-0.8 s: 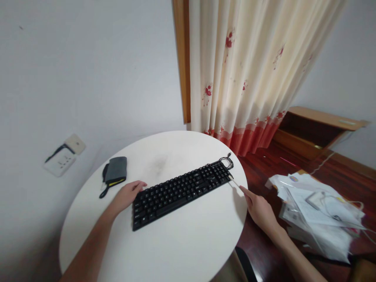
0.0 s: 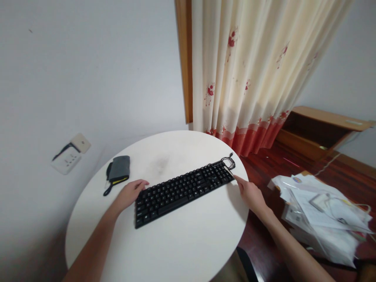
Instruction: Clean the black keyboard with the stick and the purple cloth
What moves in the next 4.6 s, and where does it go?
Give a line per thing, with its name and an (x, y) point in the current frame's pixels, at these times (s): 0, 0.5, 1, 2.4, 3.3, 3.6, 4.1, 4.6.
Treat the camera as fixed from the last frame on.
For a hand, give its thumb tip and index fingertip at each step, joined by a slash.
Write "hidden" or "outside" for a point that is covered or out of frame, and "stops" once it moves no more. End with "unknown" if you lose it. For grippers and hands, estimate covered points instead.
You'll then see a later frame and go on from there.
thin pale cleaning stick with brush tip: (230, 173) (239, 180) (220, 169) (241, 184) (251, 175) (218, 161) (170, 178) (153, 186)
right hand: (239, 183)/(235, 177) (250, 193)/(245, 186) (227, 176)/(223, 171) (250, 198)/(245, 190) (261, 183)/(258, 183) (230, 164)/(227, 166) (182, 171)/(181, 175) (166, 178)/(165, 182)

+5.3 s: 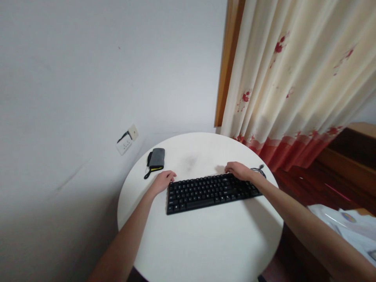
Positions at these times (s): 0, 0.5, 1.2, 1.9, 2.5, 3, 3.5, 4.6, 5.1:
thin pale cleaning stick with brush tip: (219, 172) (237, 169) (272, 169) (269, 167) (245, 146) (244, 149) hidden (245, 153) (245, 153)
left hand: (174, 173)/(176, 178) (175, 173)/(176, 178) (176, 173)/(177, 178) (177, 173)/(177, 178) (176, 173)/(177, 178) (177, 173)/(177, 179) (176, 174)/(177, 179) (170, 170)/(172, 170) (155, 169)/(153, 164)
right hand: (228, 170)/(226, 174) (246, 167)/(244, 171) (284, 176)/(278, 179) (276, 179)/(273, 177) (248, 151)/(249, 151) (248, 153)/(251, 153) unknown

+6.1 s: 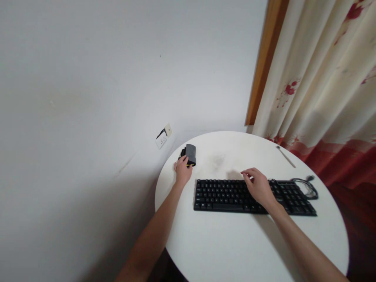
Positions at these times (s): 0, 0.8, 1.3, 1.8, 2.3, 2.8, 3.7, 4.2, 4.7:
gray zip pouch with strap: (190, 154) (190, 156) (190, 156) (190, 156) (189, 152) (186, 153) (179, 156) (175, 163) (175, 163)
black wire keycap puller: hidden hidden (179, 160) (221, 161) (243, 173) (245, 172) (247, 170) (236, 169) (185, 177)
purple cloth: hidden hidden hidden hidden hidden (189, 155) (189, 155) (188, 151) (174, 151)
left hand: (190, 165)/(190, 158) (178, 166)/(178, 164) (180, 167)/(180, 168) (213, 172)/(214, 173) (206, 163)/(201, 153) unknown
right hand: (244, 174)/(241, 175) (243, 175)/(240, 177) (243, 175)/(239, 177) (236, 174)/(233, 180) (245, 170)/(241, 173) (247, 168)/(243, 171) (249, 167)/(244, 169) (236, 165)/(235, 172) (186, 175)/(188, 172)

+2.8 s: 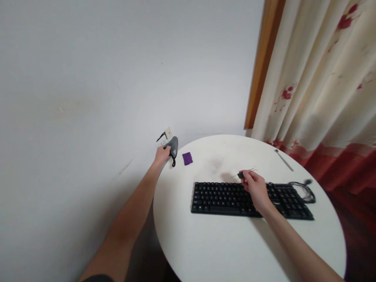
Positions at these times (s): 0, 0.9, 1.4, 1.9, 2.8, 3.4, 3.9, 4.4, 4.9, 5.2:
gray zip pouch with strap: (184, 156) (178, 158) (173, 165) stops
black wire keycap puller: (241, 175) (243, 173) (231, 172) (181, 180) stops
purple cloth: (187, 158) (187, 158) (186, 154) (172, 154) (211, 179) (210, 200) (209, 199) (207, 209) (199, 215) (203, 219)
right hand: (243, 171)/(240, 174) (245, 169)/(241, 172) (233, 168)/(232, 174) (185, 177)/(186, 174) (222, 168)/(222, 168) (232, 180)/(222, 185) (221, 187)/(221, 178) (218, 201)/(221, 192) (205, 220)/(207, 204) (207, 214)/(204, 212)

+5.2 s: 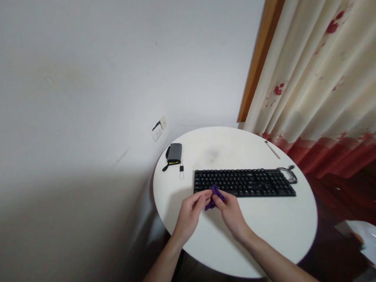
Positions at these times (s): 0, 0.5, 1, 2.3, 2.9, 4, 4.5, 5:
purple cloth: (214, 197) (215, 194) (218, 202) (199, 172) (197, 186) (196, 179) (197, 177) (198, 190)
left hand: (205, 196)/(211, 191) (208, 199)/(210, 192) (210, 204)/(210, 203) (194, 193)/(196, 184) (193, 194)/(196, 184) (193, 195)/(197, 185) stops
right hand: (212, 196)/(208, 194) (216, 190)/(214, 188) (220, 193)/(217, 191) (202, 173)/(196, 170) (201, 185)/(194, 183) (202, 179)/(194, 177) (203, 180)/(195, 177) (205, 192)/(194, 190)

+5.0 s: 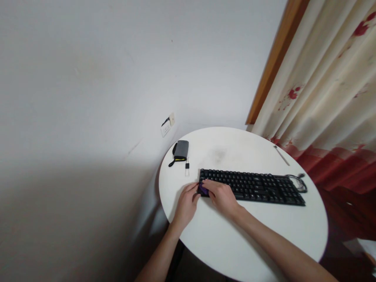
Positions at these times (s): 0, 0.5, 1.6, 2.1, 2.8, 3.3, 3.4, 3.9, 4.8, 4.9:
purple cloth: (203, 188) (210, 192) (207, 175) (212, 193) (210, 195) (211, 175) (212, 182) (216, 170) (211, 170) (212, 172)
right hand: (211, 191)/(200, 187) (216, 201)/(204, 197) (213, 177)/(204, 174) (220, 194)/(208, 190) (219, 196)/(206, 191) (218, 179)/(208, 175) (219, 186)/(209, 181) (223, 173)/(214, 168) (216, 173)/(208, 171) (217, 177)/(208, 174)

